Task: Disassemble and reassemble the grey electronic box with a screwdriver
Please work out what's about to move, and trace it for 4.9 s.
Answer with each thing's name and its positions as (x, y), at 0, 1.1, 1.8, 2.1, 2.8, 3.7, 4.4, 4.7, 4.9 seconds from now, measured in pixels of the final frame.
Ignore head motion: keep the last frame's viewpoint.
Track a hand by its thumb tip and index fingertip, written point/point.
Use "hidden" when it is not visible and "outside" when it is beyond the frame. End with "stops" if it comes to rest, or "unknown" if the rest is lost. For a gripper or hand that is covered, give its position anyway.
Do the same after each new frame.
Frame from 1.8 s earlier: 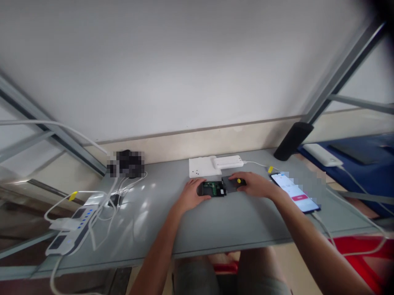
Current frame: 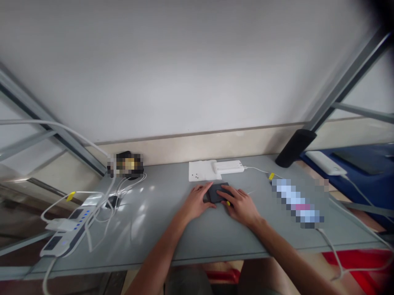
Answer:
black and yellow screwdriver: (227, 202) (224, 167) (220, 172) (222, 172) (221, 172) (217, 172) stops
left hand: (216, 206)/(213, 182) (214, 202)/(211, 184) (163, 173)/(158, 170) (159, 171)/(151, 168) (150, 170)/(145, 173) (193, 179)/(197, 175) (198, 179)/(200, 178) stops
right hand: (225, 201)/(217, 192) (229, 161)/(222, 163) (221, 167)/(218, 172) (222, 166)/(219, 172) (222, 166)/(218, 173) (217, 167)/(216, 173) (223, 164)/(219, 170) stops

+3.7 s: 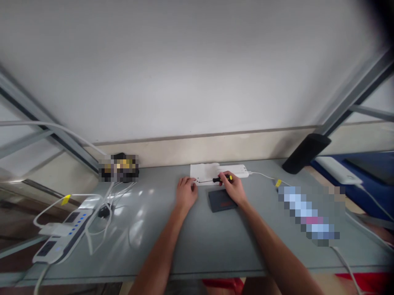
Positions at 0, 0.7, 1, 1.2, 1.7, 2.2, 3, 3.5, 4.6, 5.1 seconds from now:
black and yellow screwdriver: (220, 179) (223, 179) (222, 179) (221, 179) (225, 179) (240, 170) (249, 174) (242, 172) (238, 165) (237, 167)
grey electronic box with circuit board: (222, 201) (222, 201) (222, 201) (222, 201) (222, 201) (221, 201) (212, 189) stops
left hand: (194, 185)/(198, 181) (200, 185)/(202, 184) (201, 186)/(201, 185) (201, 186)/(202, 185) (204, 186)/(205, 186) (221, 217)/(222, 195) (212, 192)/(212, 183) (213, 193)/(214, 184) (215, 194)/(219, 187) (214, 194)/(219, 187)
right hand: (221, 174)/(219, 179) (227, 170)/(222, 176) (227, 170)/(222, 177) (225, 171)/(221, 178) (227, 171)/(225, 177) (246, 164)/(244, 167) (260, 166)/(253, 171) (245, 162)/(244, 167) (250, 155)/(238, 155) (245, 159)/(238, 161)

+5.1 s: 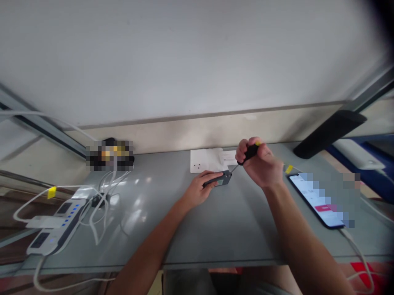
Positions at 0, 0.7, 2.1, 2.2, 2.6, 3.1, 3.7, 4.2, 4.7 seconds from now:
black and yellow screwdriver: (249, 153) (250, 161) (252, 156) (248, 156) (248, 150) (221, 160) (223, 159) (225, 159) (226, 159)
left hand: (217, 183)/(223, 175) (213, 180)/(222, 174) (215, 180)/(222, 173) (215, 180)/(221, 173) (198, 169)/(204, 163) (192, 168)/(196, 166) (197, 168)/(197, 164) (199, 168)/(200, 167) (200, 169)/(202, 168)
right hand: (263, 143)/(251, 146) (263, 146)/(261, 151) (255, 144)/(255, 149) (258, 140)/(251, 151) (255, 139)/(247, 148) (220, 155)/(218, 159) (225, 151)/(221, 157) (227, 150)/(223, 157) (227, 151)/(225, 157)

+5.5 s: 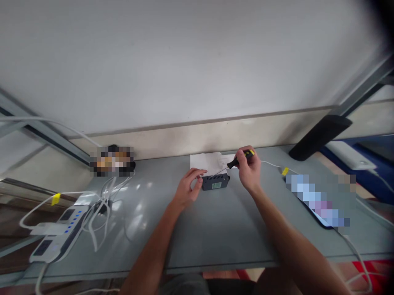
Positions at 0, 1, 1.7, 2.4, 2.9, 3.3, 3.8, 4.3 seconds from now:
black and yellow screwdriver: (236, 161) (215, 164) (221, 162) (231, 161) (232, 160) (225, 159) (232, 157) (225, 159)
left hand: (203, 179)/(208, 173) (207, 185)/(208, 184) (208, 185)/(210, 185) (209, 184)/(211, 186) (209, 185)/(212, 185) (210, 185)/(211, 185) (207, 177)/(208, 178) (214, 195)/(211, 175)
right hand: (238, 151)/(237, 156) (206, 168)/(206, 169) (230, 150)/(220, 152) (224, 159)/(227, 160) (224, 157)/(228, 160) (230, 147)/(224, 149) (240, 145)/(234, 153) (232, 149)/(226, 155)

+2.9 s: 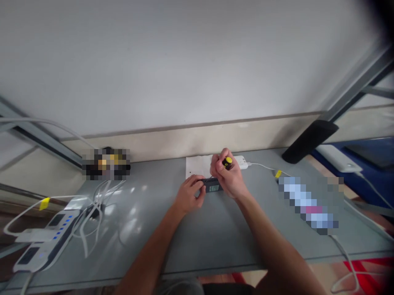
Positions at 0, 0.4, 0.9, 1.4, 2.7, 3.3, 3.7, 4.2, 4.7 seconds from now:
black and yellow screwdriver: (226, 164) (220, 162) (226, 160) (220, 163) (212, 164) (214, 163) (214, 164) (214, 164) (239, 165)
grey electronic box with circuit board: (212, 185) (212, 185) (211, 186) (210, 189) (205, 189) stops
left hand: (204, 188)/(207, 188) (205, 188)/(206, 188) (202, 180)/(203, 181) (209, 198)/(206, 178) (190, 176)/(191, 175) (192, 176)/(193, 176) (194, 177)/(193, 178) (194, 178)/(195, 178) (206, 190)/(207, 183)
right hand: (218, 161)/(222, 164) (224, 151)/(219, 152) (235, 149)/(229, 157) (227, 152)/(221, 159) (218, 156)/(215, 160) (223, 155)/(217, 159) (222, 154)/(217, 158) (221, 155)/(216, 158) (253, 152)/(243, 160)

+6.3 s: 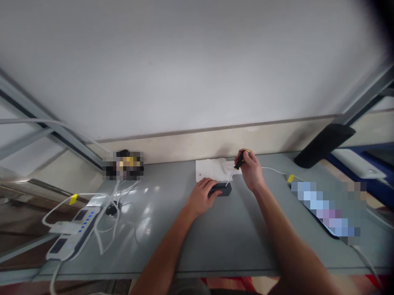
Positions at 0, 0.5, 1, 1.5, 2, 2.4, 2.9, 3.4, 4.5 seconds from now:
black and yellow screwdriver: (239, 161) (233, 162) (220, 164) (219, 165) (221, 163) (222, 163) (223, 163) (223, 163) (228, 166)
left hand: (221, 191)/(220, 185) (221, 190)/(218, 179) (193, 175)/(196, 170) (197, 178)/(199, 173) (199, 176)/(201, 173) (200, 176)/(201, 174) (200, 176)/(202, 174) (199, 173)/(201, 173) (207, 181)/(209, 184)
right hand: (246, 151)/(241, 153) (238, 154)/(233, 156) (225, 160)/(225, 159) (223, 162)/(222, 160) (228, 159)/(225, 158) (229, 158)/(226, 158) (230, 158)/(227, 158) (230, 158)/(226, 157) (235, 158)/(232, 159)

